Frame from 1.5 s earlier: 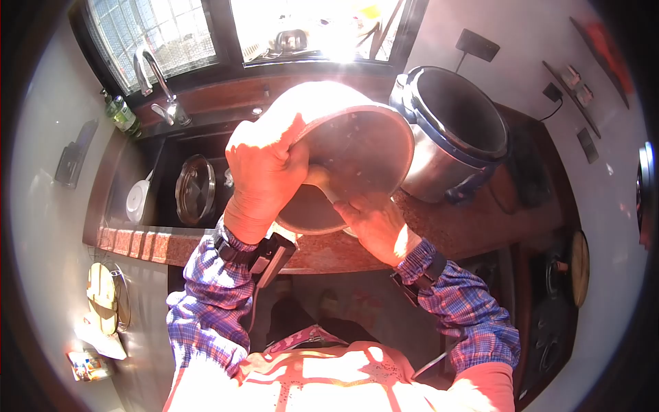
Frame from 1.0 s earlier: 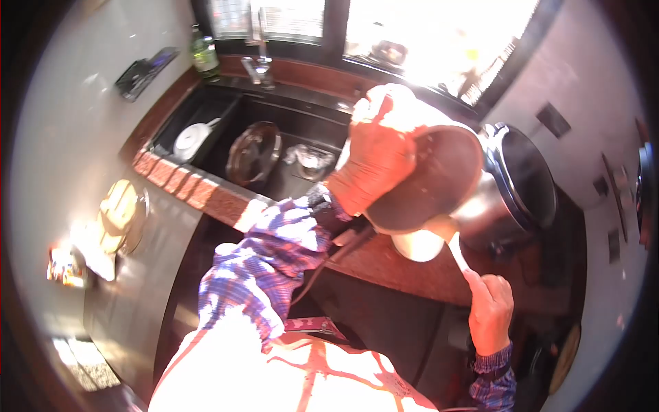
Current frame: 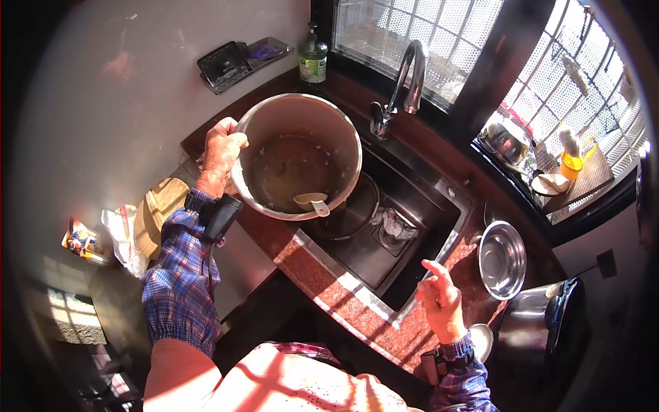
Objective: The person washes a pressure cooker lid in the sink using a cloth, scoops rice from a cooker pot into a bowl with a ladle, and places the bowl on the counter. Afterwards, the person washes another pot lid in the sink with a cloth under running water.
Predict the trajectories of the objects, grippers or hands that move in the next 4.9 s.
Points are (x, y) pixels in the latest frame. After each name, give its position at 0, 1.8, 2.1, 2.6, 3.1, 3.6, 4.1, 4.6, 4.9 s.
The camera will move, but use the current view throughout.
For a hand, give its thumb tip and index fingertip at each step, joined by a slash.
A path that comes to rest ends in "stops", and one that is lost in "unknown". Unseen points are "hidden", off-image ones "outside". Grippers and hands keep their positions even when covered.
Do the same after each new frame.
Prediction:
metal inner cooker pot: (297, 157) (311, 127) stops
small bowl of rice porridge: (478, 343) (475, 348) (477, 346) (470, 357) (468, 390) outside outside outside outside
left hand: (245, 138)/(236, 138) (297, 126)/(292, 116) (428, 284)/(428, 280) (461, 344)/(460, 338) (467, 381)/(471, 370) (497, 408)/(498, 401) (520, 408)/(518, 402) outside (504, 401)/(495, 398)
right hand: (423, 286)/(426, 264) (469, 373)/(468, 356) (472, 370)/(472, 353) (467, 381)/(468, 364) outside/(464, 399) outside outside outside outside

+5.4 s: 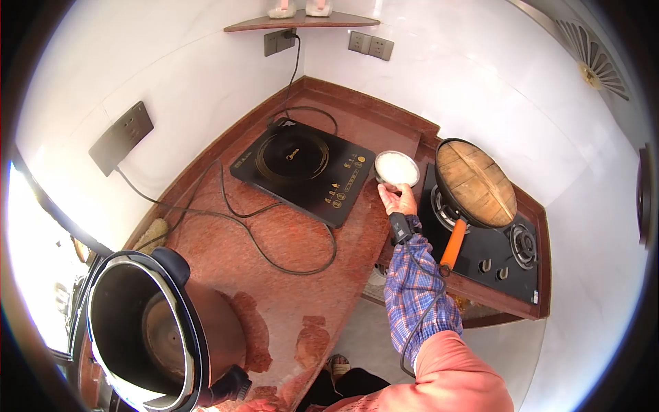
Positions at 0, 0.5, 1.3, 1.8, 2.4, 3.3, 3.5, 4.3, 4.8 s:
small bowl of rice porridge: (396, 170) (401, 154) (395, 130) (389, 147) stops
small round wooden lid: hidden hidden hidden hidden hidden (74, 248) (74, 248) hidden (154, 297)
left hand: outside/(263, 405) outside/(264, 407) outside outside outside outside outside outside outside
right hand: (398, 183)/(394, 182) (390, 169)/(390, 166) (402, 130)/(396, 131) (324, 345)/(312, 325) unknown

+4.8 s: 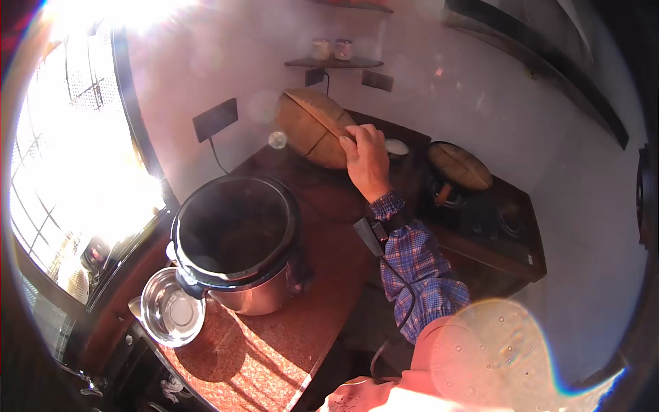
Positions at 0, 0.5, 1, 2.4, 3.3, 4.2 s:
small round wooden lid: (317, 128) (373, 140) (395, 145) (383, 186) hidden hidden

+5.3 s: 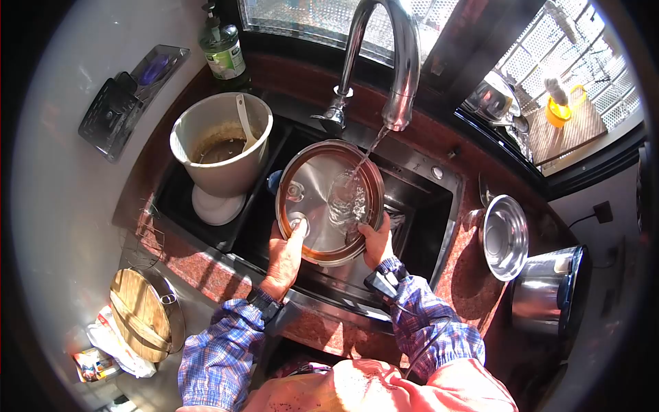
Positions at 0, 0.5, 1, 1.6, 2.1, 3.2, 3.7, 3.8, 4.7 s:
steel pressure cooker lid: (329, 203) (325, 212) (314, 223) (316, 216) (307, 216) (315, 213) (306, 211) (311, 213) (308, 200)
grey-white dishcloth: hidden hidden (388, 225) (388, 225) (366, 215) (294, 197) (343, 189) (331, 180) (329, 231)
left hand: (301, 220)/(295, 212) (287, 234)/(285, 216) (279, 238)/(284, 239) (281, 248)/(284, 236) (285, 239)/(284, 220) (288, 235)/(294, 212) (286, 234)/(285, 218) (292, 238)/(289, 223) (283, 223)/(281, 209)
right hand: (358, 226)/(373, 207) (369, 218)/(383, 195) (367, 211)/(377, 192) (392, 222)/(395, 212) (372, 215)/(374, 203) (295, 212)/(288, 202) (341, 196)/(346, 184) (336, 184)/(333, 170) (342, 237)/(341, 223)

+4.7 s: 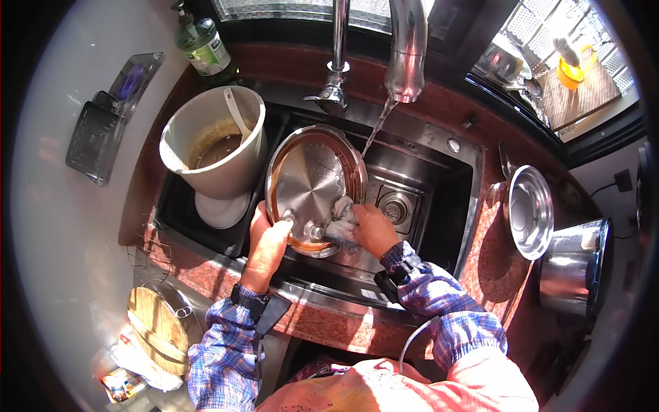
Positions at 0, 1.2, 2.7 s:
steel pressure cooker lid: (315, 191) (314, 183) (309, 204)
grey-white dishcloth: (343, 220) (308, 237) (338, 240)
left hand: (290, 221)/(286, 205) (285, 225)/(280, 205) (277, 232)/(276, 221)
right hand: (358, 226)/(355, 210) (322, 254)/(303, 230) (339, 229)/(330, 215)

